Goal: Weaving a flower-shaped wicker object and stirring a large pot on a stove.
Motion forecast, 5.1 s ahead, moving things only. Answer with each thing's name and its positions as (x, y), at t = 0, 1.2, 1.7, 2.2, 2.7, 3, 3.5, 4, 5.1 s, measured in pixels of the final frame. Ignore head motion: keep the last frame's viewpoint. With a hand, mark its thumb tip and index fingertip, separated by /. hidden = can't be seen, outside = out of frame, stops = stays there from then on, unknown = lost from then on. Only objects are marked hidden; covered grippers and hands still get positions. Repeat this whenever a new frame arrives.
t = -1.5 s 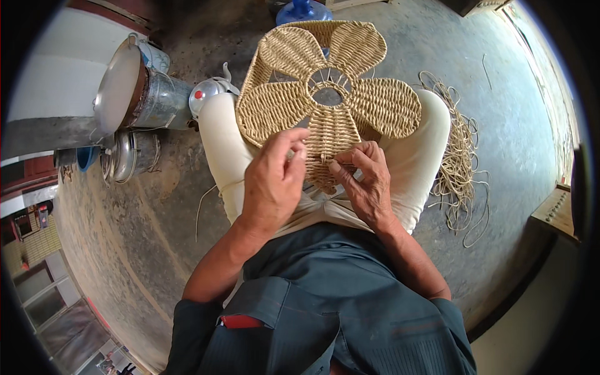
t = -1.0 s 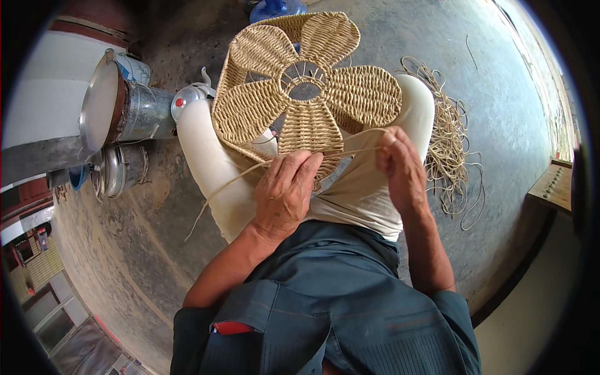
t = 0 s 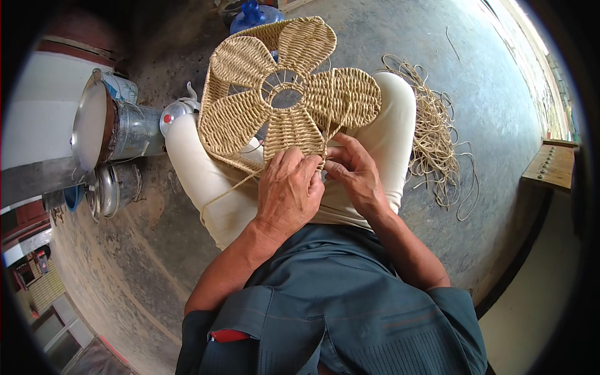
tan weaving cord strand: (331, 112) (327, 105) (352, 145) (417, 160) (425, 156) (372, 151) (375, 152) (374, 155) (401, 170)
left hand: (313, 176)/(317, 158) (303, 166)/(307, 158) (322, 168)/(321, 157) (335, 162)/(332, 157) (331, 158)/(327, 157) (313, 157)/(306, 158) (305, 155)/(297, 157) (304, 156)/(301, 153) (336, 160)/(337, 161)
right hand: (329, 162)/(331, 137) (339, 158)/(337, 145) (388, 140)/(383, 131) (497, 164)/(500, 170) (536, 165)/(536, 169) (509, 146)/(506, 139) (315, 159)/(315, 147) (315, 154)/(316, 139) (448, 181)/(453, 179)

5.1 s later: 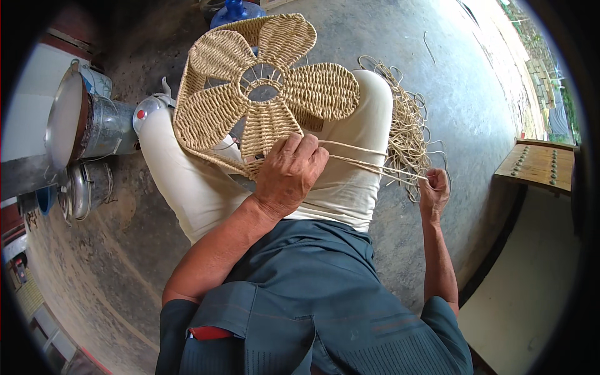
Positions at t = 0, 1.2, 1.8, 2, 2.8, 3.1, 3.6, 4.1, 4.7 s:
tan weaving cord strand: (375, 167) (356, 150) (349, 154) (351, 145) (347, 150) (349, 151) (350, 150) (348, 160) (239, 160)
left hand: (313, 155)/(314, 156) (284, 155)/(280, 154) (277, 150)/(277, 146) (263, 142)/(263, 136) (266, 158)/(265, 154) (266, 156)/(265, 152) (269, 154)/(267, 152) (258, 163)/(252, 156) (214, 152)/(213, 145)
right hand: (422, 177)/(427, 175) (297, 151)/(297, 143) (294, 146)/(297, 137) (295, 148)/(291, 140) (289, 153)/(283, 154) (288, 154)/(279, 148) (286, 154)/(277, 137) (290, 155)/(285, 139) (300, 182)/(308, 179)

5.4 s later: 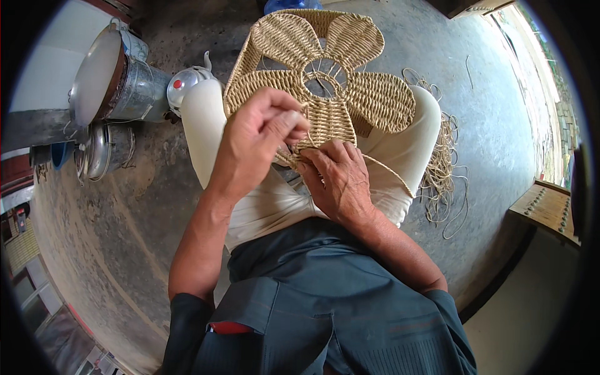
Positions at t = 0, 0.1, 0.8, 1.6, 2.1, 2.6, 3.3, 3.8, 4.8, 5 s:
tan weaving cord strand: (307, 127) (386, 169) (388, 168) (387, 167) (387, 165) (389, 167) (297, 116) (306, 118) (301, 112) (289, 139)
left hand: (287, 107)/(286, 102) (302, 112)/(302, 107) (302, 151)/(296, 142) (293, 162)/(297, 143) (294, 155)/(298, 135) (295, 157)/(295, 146) (290, 158)/(290, 146) (285, 153)/(287, 141) (285, 158)/(283, 135) (284, 158)/(283, 132)
right hand: (305, 169)/(306, 155) (304, 169)/(306, 158) (314, 168)/(318, 159) (312, 165)/(319, 158) (312, 165)/(317, 153) (315, 166)/(316, 151) (318, 161)/(321, 150) (342, 169)/(348, 160) (324, 155)/(308, 150) (323, 155)/(306, 151)

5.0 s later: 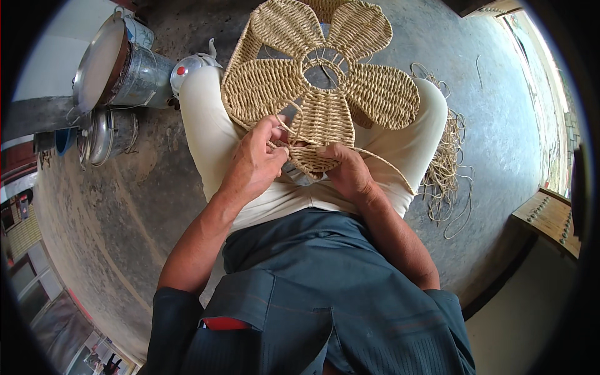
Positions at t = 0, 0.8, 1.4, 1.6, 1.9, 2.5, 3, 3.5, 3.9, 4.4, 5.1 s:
tan weaving cord strand: (289, 129) (298, 154) (224, 159) (206, 164) (181, 175) (224, 180) (235, 154) (247, 146) (240, 127) (250, 136) (208, 173)
left hand: (282, 149)/(282, 123) (275, 142)/(278, 111) (159, 161)/(160, 159) (122, 175)/(121, 181) (80, 201)/(82, 212) (81, 193)/(82, 191) (283, 158)/(296, 141) (289, 159)/(298, 141) (274, 149)/(280, 128) (279, 149)/(287, 113) (148, 174)/(152, 172)
right hand: (323, 148)/(306, 142) (323, 148)/(309, 145) (329, 167)/(332, 172) (313, 178)/(323, 173) (282, 155)/(284, 144) (311, 147)/(314, 143) (317, 140)/(325, 141) (317, 144)/(322, 137) (311, 149)/(312, 144) (309, 147)/(310, 142) (279, 159)/(277, 147)

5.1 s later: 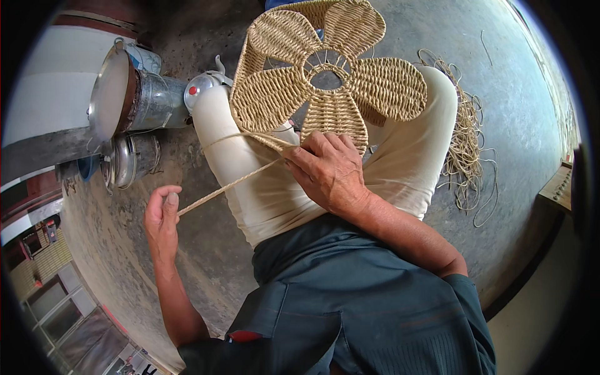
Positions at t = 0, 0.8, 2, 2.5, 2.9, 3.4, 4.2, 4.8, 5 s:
tan weaving cord strand: (230, 186) (218, 179) (270, 149) (285, 148) (291, 148) (230, 161) (250, 165) stops
left hand: (171, 192)/(176, 189) (154, 210)/(142, 199) (240, 157)/(239, 152) (259, 155)/(260, 147) (276, 151)/(274, 144) (312, 150)/(314, 136) (348, 148)/(346, 143) (341, 152)/(346, 144) (339, 152)/(345, 143)
right hand: (296, 165)/(291, 154) (298, 158)/(291, 133) (358, 148)/(358, 126) (341, 155)/(330, 139) (339, 157)/(332, 138) (340, 156)/(335, 131) (342, 156)/(338, 134) (356, 151)/(343, 138) (353, 151)/(341, 143)

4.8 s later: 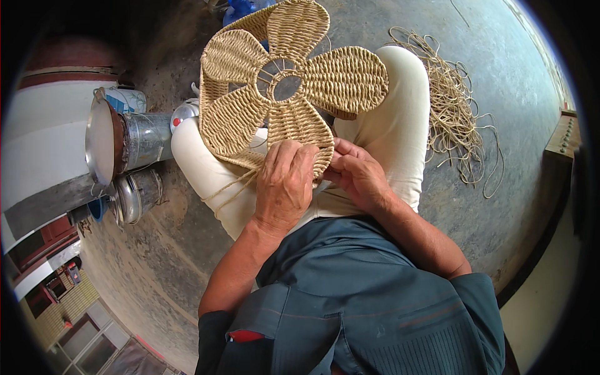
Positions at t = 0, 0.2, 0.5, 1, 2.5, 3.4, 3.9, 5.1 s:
flower-shaped wicker basket: (283, 84) (283, 85) (285, 85) (291, 84) (281, 87) (284, 95) (281, 98) (286, 98)
tan weaving cord strand: (230, 187) (230, 188) (344, 145) (449, 144) (387, 139) (412, 131) (352, 143) (390, 136)
left hand: (312, 158)/(315, 149) (310, 158)/(313, 148) (286, 147)/(289, 139) (362, 148)/(362, 147) (277, 156)/(272, 156) (290, 174)/(285, 165) (341, 146)/(334, 146) (321, 163)/(311, 171)
right hand: (329, 152)/(316, 141) (327, 153)/(315, 148) (358, 145)/(354, 140) (562, 165)/(562, 160) (431, 137)/(428, 123) (362, 145)/(373, 147) (366, 141)/(371, 136) (359, 159)/(359, 140)

